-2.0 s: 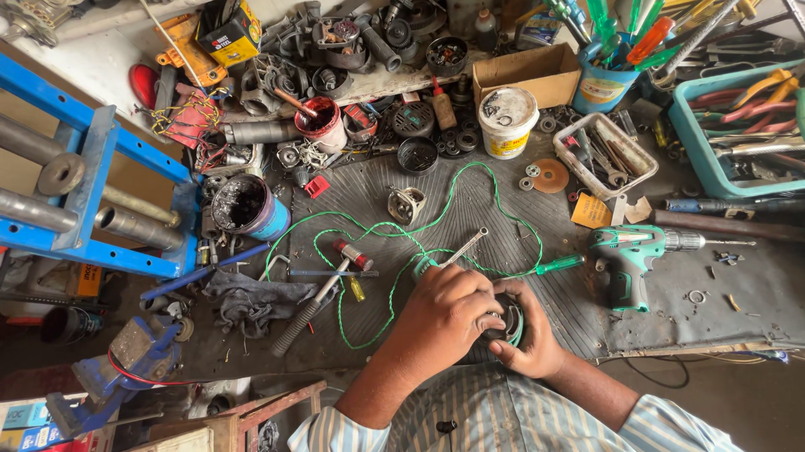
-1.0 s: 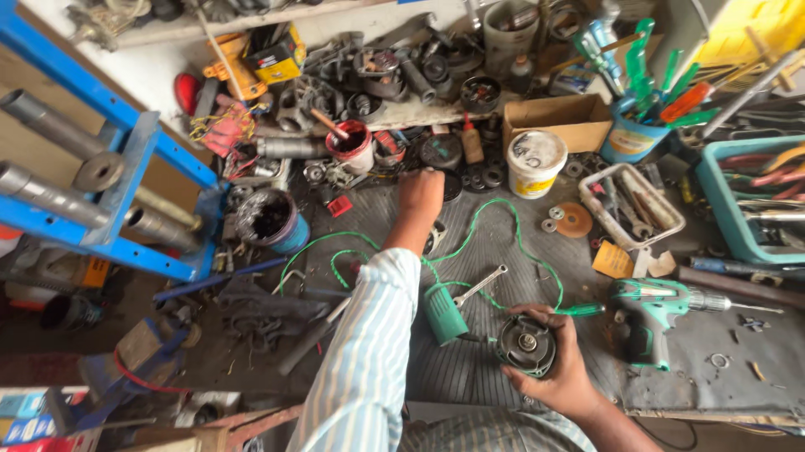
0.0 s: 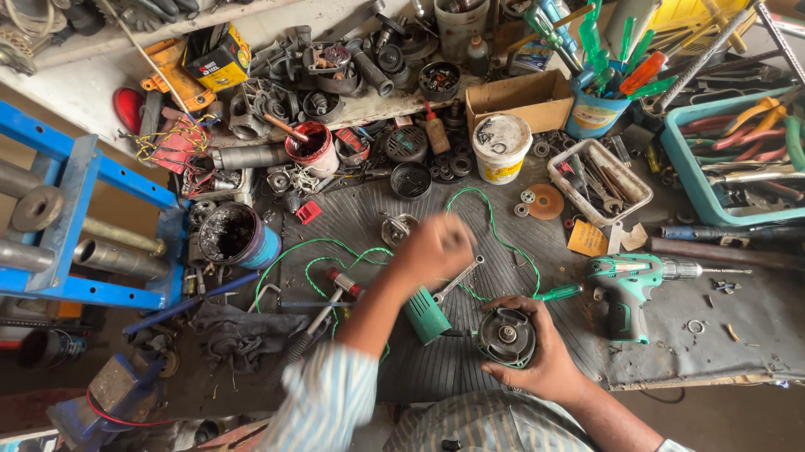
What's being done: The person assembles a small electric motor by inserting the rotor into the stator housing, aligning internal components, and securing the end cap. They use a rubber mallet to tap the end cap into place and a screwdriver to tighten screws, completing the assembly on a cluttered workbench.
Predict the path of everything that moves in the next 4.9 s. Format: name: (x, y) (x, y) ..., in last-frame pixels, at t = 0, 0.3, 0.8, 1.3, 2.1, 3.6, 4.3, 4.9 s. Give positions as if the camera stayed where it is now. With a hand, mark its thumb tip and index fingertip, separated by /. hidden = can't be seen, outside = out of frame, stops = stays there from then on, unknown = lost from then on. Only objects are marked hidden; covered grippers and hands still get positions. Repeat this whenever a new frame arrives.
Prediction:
green angle grinder motor body: (506, 336) (503, 343) (508, 348) (505, 359) (506, 371) (510, 389) (516, 372) (511, 356)
left hand: (473, 253)/(470, 244) (485, 343)/(472, 331) (496, 347)/(492, 311) (493, 363)/(486, 324) (491, 371)/(484, 323) (497, 394)/(489, 335) (500, 371)/(486, 323) (416, 335)/(400, 307)
right hand: (485, 372)/(507, 309) (480, 378)/(501, 308) (528, 360)/(507, 317) (518, 368)/(503, 329) (524, 363)/(494, 340) (528, 389)/(498, 344) (533, 393)/(508, 328) (507, 392)/(505, 316)

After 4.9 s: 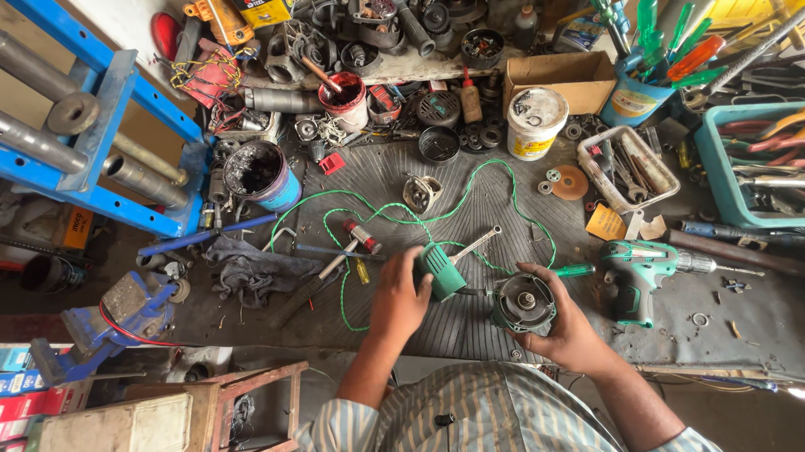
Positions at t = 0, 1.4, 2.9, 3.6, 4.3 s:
green angle grinder motor body: (523, 304) (538, 310) (504, 296) (498, 296) (473, 295)
green plastic rear cover: (440, 271) (360, 237) (386, 208) stops
left hand: (431, 277)/(420, 247) (359, 257)/(369, 227) (520, 328)/(495, 263) (513, 332)/(486, 263) (488, 324)/(459, 264)
right hand: (514, 337)/(522, 266) (555, 339)/(568, 292) (517, 305)/(506, 290) (502, 334)/(535, 280) (436, 202)/(443, 179)

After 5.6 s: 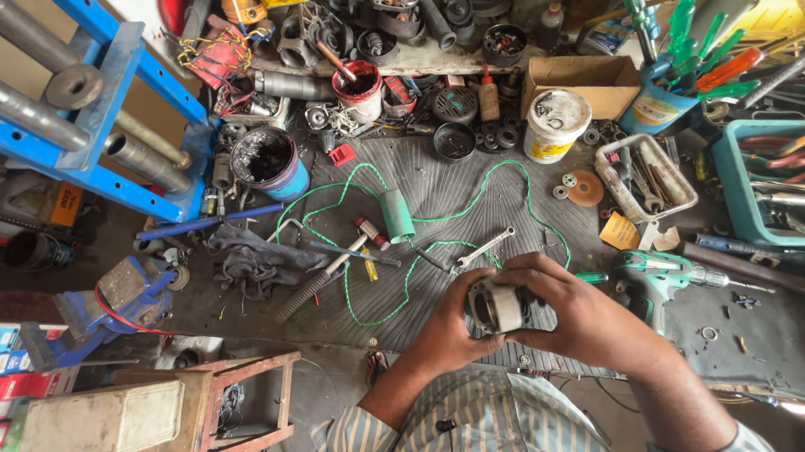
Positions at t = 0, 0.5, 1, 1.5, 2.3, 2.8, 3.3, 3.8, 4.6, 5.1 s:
green angle grinder motor body: (483, 309) (479, 293) (486, 284) (485, 291) (502, 318) (516, 320) (508, 320) (505, 328) (509, 341) (521, 317)
silver metal gear housing: (502, 306) (492, 289) (467, 264) (466, 254) (497, 289) (510, 266) (501, 270) (495, 275) (502, 298) (538, 277)
left hand: (508, 342)/(488, 271) (498, 321)/(471, 245) (495, 287)/(476, 247) (499, 265)/(476, 240) (493, 266)/(526, 217) (522, 228)/(536, 255) (508, 230)/(521, 260) (502, 234)/(516, 261) (518, 277)/(527, 289) (531, 352)/(504, 245)
right hand: (519, 343)/(500, 279) (499, 347)/(512, 242) (464, 307)/(472, 263) (469, 311)/(481, 265) (500, 342)/(474, 302) (526, 314)/(486, 303) (495, 324)/(482, 301) (495, 323)/(478, 309) (502, 352)/(483, 338) (507, 322)/(507, 263)

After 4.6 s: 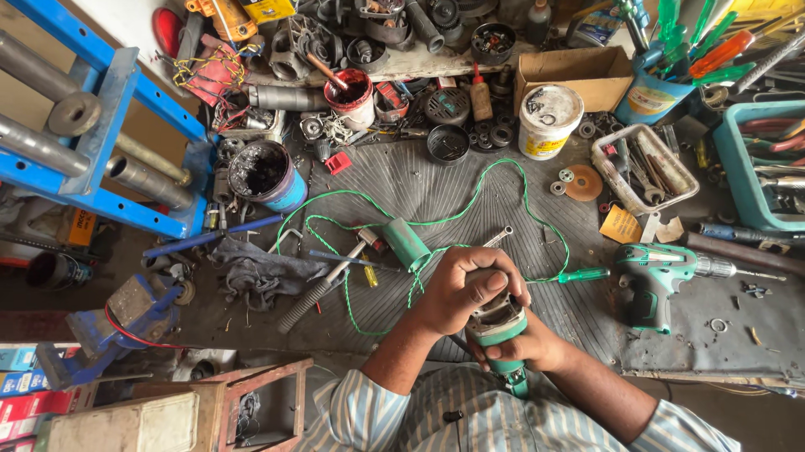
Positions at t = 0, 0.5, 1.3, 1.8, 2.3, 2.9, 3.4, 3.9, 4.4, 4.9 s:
green angle grinder motor body: (502, 344) (514, 319) (488, 327) (479, 315) (460, 297) (461, 290) (464, 291) (471, 295) stops
silver metal gear housing: (491, 301) (530, 278) (533, 325) (527, 318) (507, 301) (508, 293) (507, 294) (516, 299) (513, 303) (512, 304)
left hand: (496, 282)/(512, 293) (516, 357)/(489, 249) (462, 349)/(467, 315) (469, 333)/(466, 289) (454, 308)/(448, 269) (455, 302)/(449, 263) (453, 306)/(445, 266) (463, 316)/(454, 272) (460, 317)/(451, 276) (458, 318)/(450, 277)
right hand: (494, 356)/(477, 342) (500, 325)/(499, 264) (514, 361)/(516, 272) (474, 188)/(478, 177) (449, 132)/(449, 130) (443, 137)/(442, 136) (476, 159)/(486, 155) (517, 289)/(519, 279) (513, 292)/(510, 281) (514, 294)/(511, 272)

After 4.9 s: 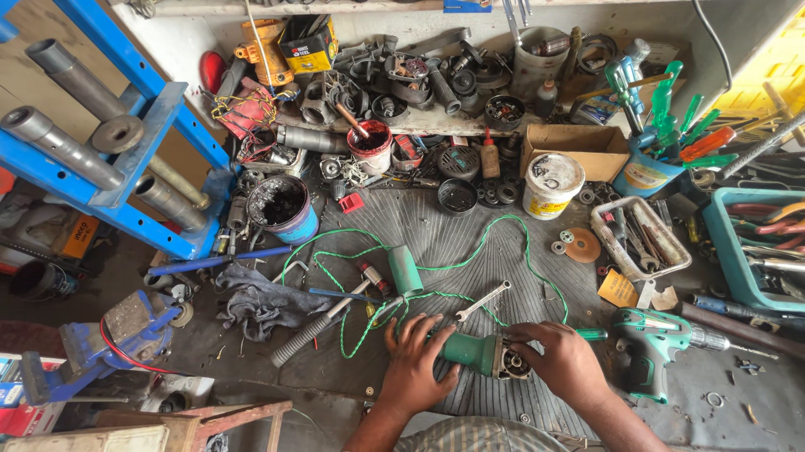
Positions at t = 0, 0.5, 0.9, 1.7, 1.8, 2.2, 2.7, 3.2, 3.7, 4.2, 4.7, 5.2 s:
green angle grinder motor body: (468, 350) (468, 350) (466, 350) (466, 352) (466, 352) (468, 352) (467, 349) (468, 345) (469, 333) (468, 328) (478, 327) (483, 342)
left hand: (457, 368)/(452, 326) (456, 368)/(452, 326) (455, 369)/(451, 328) (455, 369)/(451, 329) (455, 370)/(452, 329) (455, 369)/(452, 328) (455, 366)/(452, 326) (457, 362)/(454, 320) (458, 350)/(455, 311) (457, 346)/(455, 307) (467, 346)/(464, 306) (469, 359)/(467, 317)
right hand: (514, 348)/(512, 327) (513, 347)/(514, 337) (513, 343)/(514, 336) (514, 353)/(514, 343) (513, 355)/(512, 340) (513, 352)/(514, 341) (514, 349)/(517, 343) (516, 348)/(517, 336) (514, 332)/(515, 323) (513, 334)/(513, 322) (522, 332)/(526, 323) (526, 339)/(527, 332)

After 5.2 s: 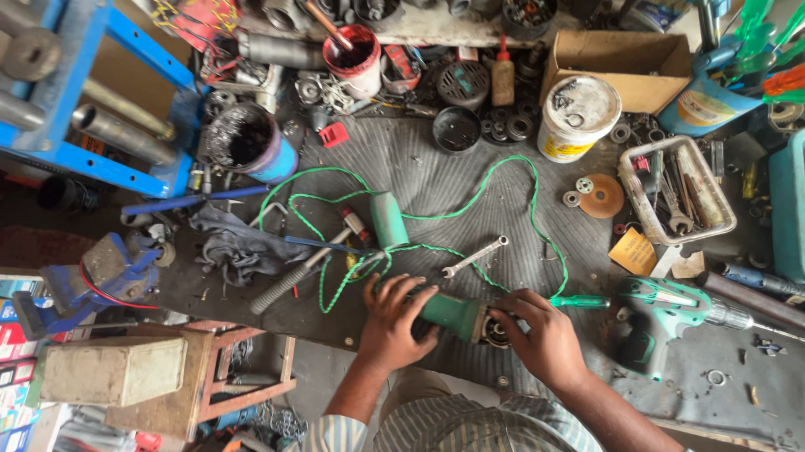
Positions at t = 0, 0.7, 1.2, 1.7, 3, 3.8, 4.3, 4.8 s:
green angle grinder motor body: (450, 314) (398, 340) (407, 350) (439, 346) (429, 353) (426, 352) stops
silver metal gear housing: (494, 328) (468, 342) (478, 351) (495, 355) (490, 377) stops
green-handled screwdriver: (576, 301) (576, 301) (550, 310) (610, 348) (558, 375) (558, 372) (563, 366) (565, 363)
left hand: (435, 328)/(435, 288) (376, 367)/(373, 338) (378, 381)/(376, 357) (501, 358)/(492, 336) (490, 375)/(493, 367) (486, 374)/(491, 368) (484, 387)/(478, 336) (488, 390)/(477, 331)
right hand: (496, 315)/(499, 307) (481, 347)/(488, 320) (548, 361)/(554, 328) (613, 397)/(630, 375) (560, 424)/(574, 410) (555, 419)/(570, 404) (561, 413)/(564, 395) (550, 408)/(560, 389)

